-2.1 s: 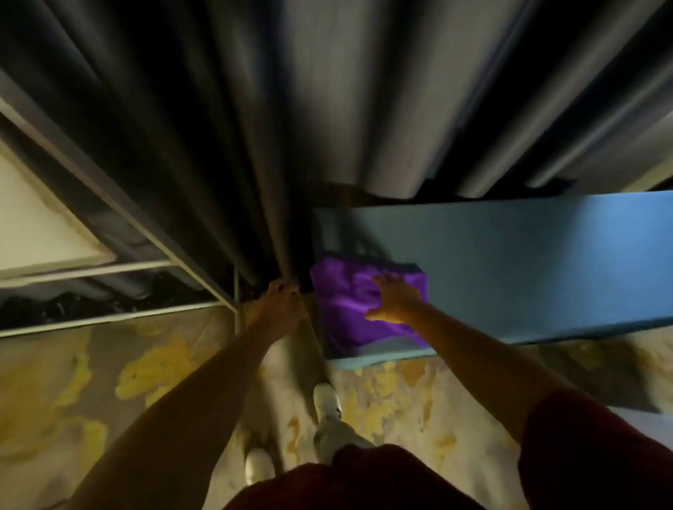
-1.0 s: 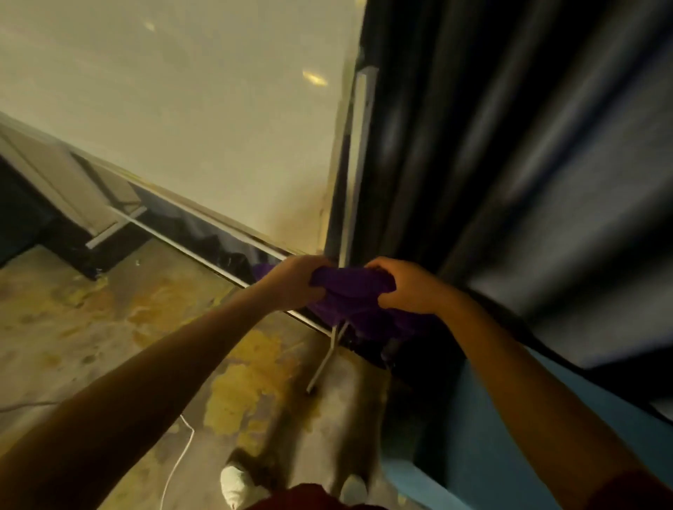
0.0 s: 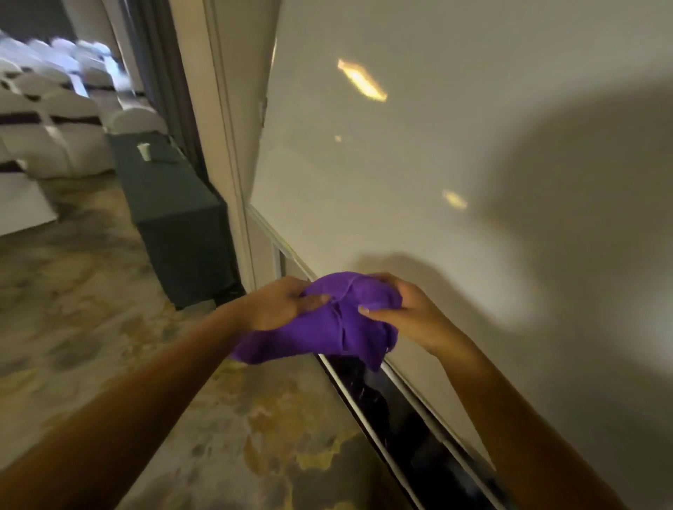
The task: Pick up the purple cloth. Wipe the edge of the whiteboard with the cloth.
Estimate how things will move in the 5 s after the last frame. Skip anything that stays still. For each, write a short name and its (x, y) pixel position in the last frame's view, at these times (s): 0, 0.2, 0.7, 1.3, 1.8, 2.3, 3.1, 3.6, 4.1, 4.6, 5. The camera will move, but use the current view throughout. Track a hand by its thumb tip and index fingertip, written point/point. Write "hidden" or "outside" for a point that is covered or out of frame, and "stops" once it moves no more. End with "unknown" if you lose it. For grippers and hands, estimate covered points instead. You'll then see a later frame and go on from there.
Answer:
purple cloth: (331, 321) (313, 260) (256, 172) (271, 82) outside outside outside outside outside outside outside
left hand: (330, 294)/(327, 313) (295, 244)/(302, 252) (257, 152)/(263, 156) (252, 100)/(254, 101) (275, 69)/(279, 56) (285, 47)/(290, 34) (294, 46)/(299, 32) (297, 49)/(300, 35) (294, 34)/(296, 14) (279, 36)/(274, 8) (269, 35)/(267, 10)
right hand: (360, 313)/(359, 277) (341, 232)/(338, 226) (254, 161)/(257, 134) (280, 62)/(269, 51) outside outside outside outside outside outside outside

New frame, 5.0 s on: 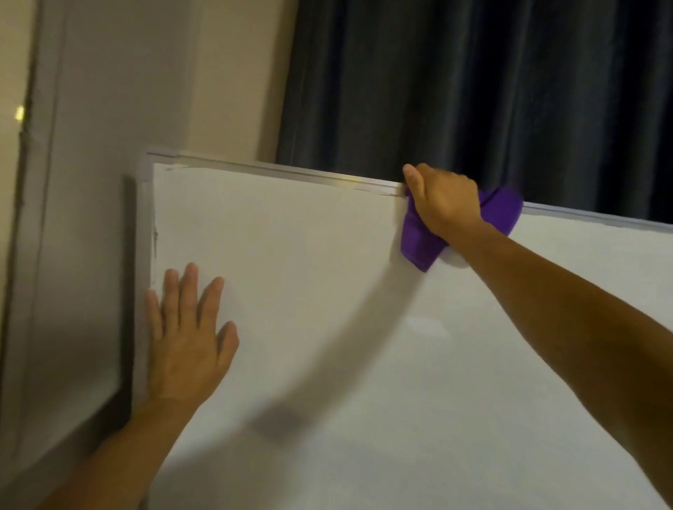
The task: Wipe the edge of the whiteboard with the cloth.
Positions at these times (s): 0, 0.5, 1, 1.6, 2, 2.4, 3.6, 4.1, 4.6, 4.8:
purple cloth: (444, 228) (346, 211) (495, 237) (597, 245) (614, 248) outside outside outside stops
left hand: (225, 323)/(204, 278) (292, 276)/(272, 233) (317, 280)/(298, 236) (479, 290)/(474, 240) (524, 295)/(517, 247) (533, 298)/(523, 248) (670, 306)/outside (661, 302)/(669, 265) outside outside
right hand: (410, 168)/(420, 189) (298, 159)/(316, 176) (462, 184)/(464, 192) (565, 188)/(555, 210) (570, 192)/(566, 214) (670, 212)/(654, 228) outside outside outside outside

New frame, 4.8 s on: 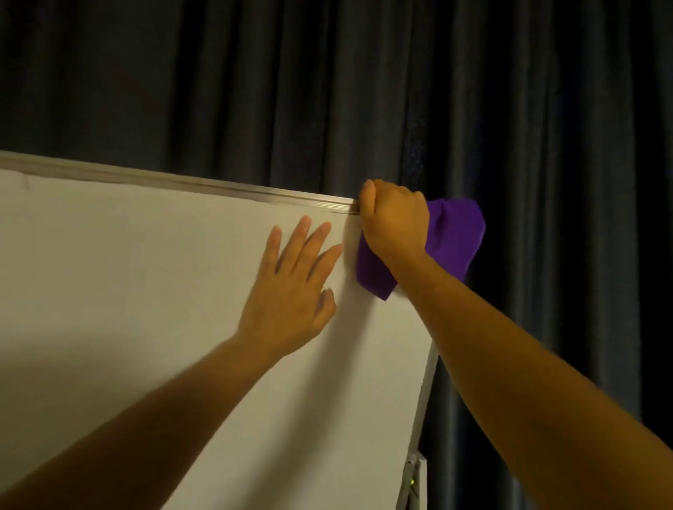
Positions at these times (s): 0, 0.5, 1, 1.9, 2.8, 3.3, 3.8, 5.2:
purple cloth: (425, 242) (456, 246) (422, 253) (410, 261) (409, 297) (405, 354) (422, 459) outside
left hand: (336, 288)/(333, 240) (325, 289)/(328, 244) (334, 280)/(320, 252) (363, 278)/(357, 244) (369, 313)/(364, 283) (365, 327)/(358, 295) (363, 325)/(357, 297) (385, 414)/(390, 385)
right hand: (372, 192)/(374, 205) (398, 196)/(400, 210) (406, 221)/(401, 199) (420, 254)/(432, 236) (411, 281)/(433, 258) (410, 327)/(420, 303) (415, 434)/(418, 399) outside

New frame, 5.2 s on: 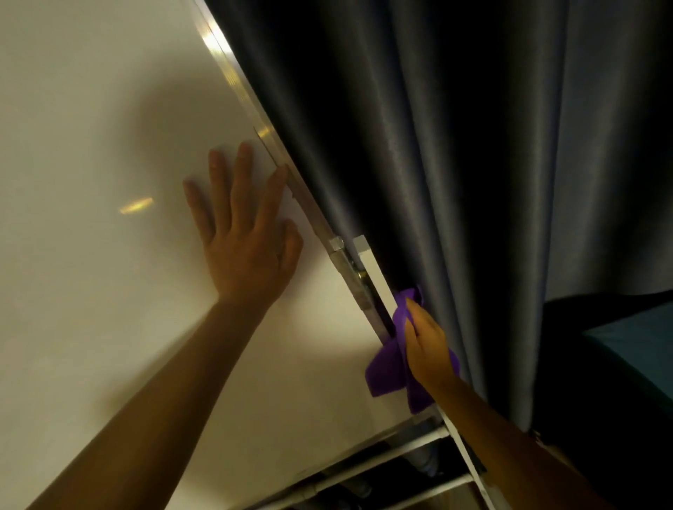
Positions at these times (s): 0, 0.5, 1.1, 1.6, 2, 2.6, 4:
purple cloth: (402, 355) (395, 343) (416, 369) (429, 413) (380, 309) (391, 364) (434, 426)
left hand: (282, 208)/(266, 163) (278, 208)/(267, 161) (283, 212)/(268, 161) (279, 222)/(267, 170) (231, 186)/(207, 121) (247, 185)/(203, 108) (308, 232)/(251, 191)
right hand: (404, 319)/(400, 300) (398, 299)/(394, 291) (402, 333)/(409, 323) (441, 369)/(445, 363) (391, 231)/(375, 239) (408, 278)/(391, 295) (453, 372)/(443, 393)

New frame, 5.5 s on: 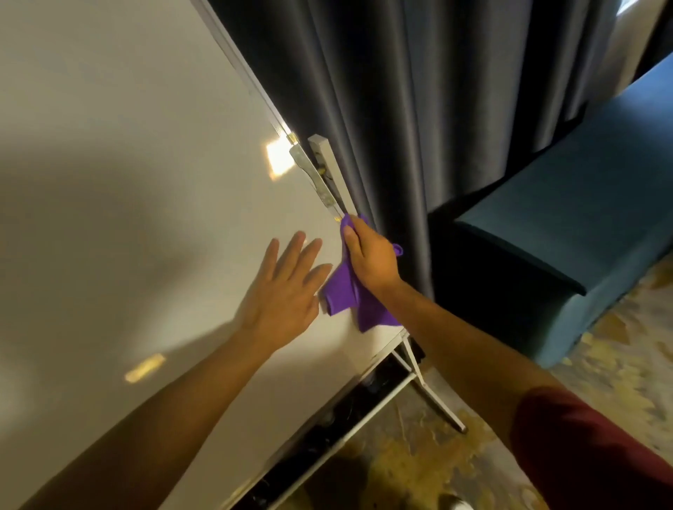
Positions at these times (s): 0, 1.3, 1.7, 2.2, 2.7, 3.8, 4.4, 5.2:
purple cloth: (355, 284) (349, 374) (339, 382) (251, 484) outside outside outside outside
left hand: (320, 299)/(324, 255) (313, 339)/(333, 300) (255, 387)/(279, 347) (270, 391)/(291, 349) (231, 437)/(256, 399) outside/(94, 496) outside outside
right hand: (350, 231)/(350, 225) (370, 345)/(393, 335) (361, 355)/(383, 341) (280, 445)/(307, 429) (249, 471)/(276, 454) outside outside outside

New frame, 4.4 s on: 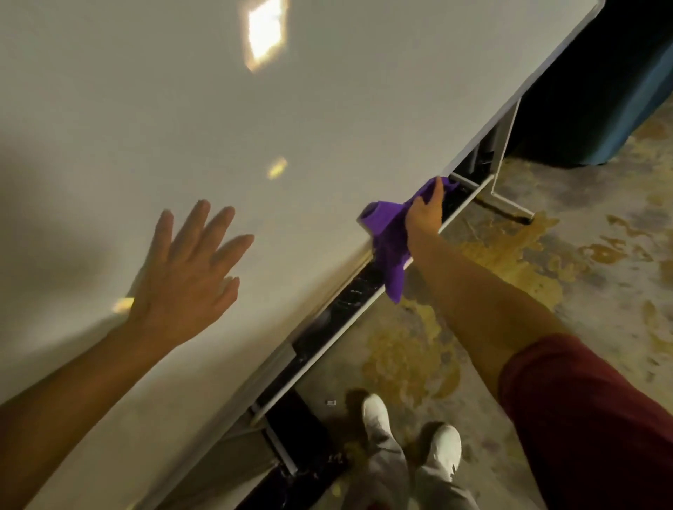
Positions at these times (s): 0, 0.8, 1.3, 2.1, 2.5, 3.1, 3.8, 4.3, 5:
purple cloth: (396, 231) (294, 356) (249, 408) (223, 419) (234, 406) outside (234, 379) (250, 384) outside
left hand: (242, 278)/(245, 223) (231, 305)/(230, 250) (144, 374)/(153, 321) (122, 378)/(130, 329) (123, 379)/(134, 326) (4, 503)/outside outside (29, 435)/(5, 394) outside
right hand: (420, 203)/(438, 186) (314, 335)/(317, 308) (273, 364)/(282, 358) (244, 388)/(269, 378) (256, 378)/(283, 363) outside/(141, 499) (199, 374)/(230, 336) (226, 395)/(235, 339) outside/(112, 492)

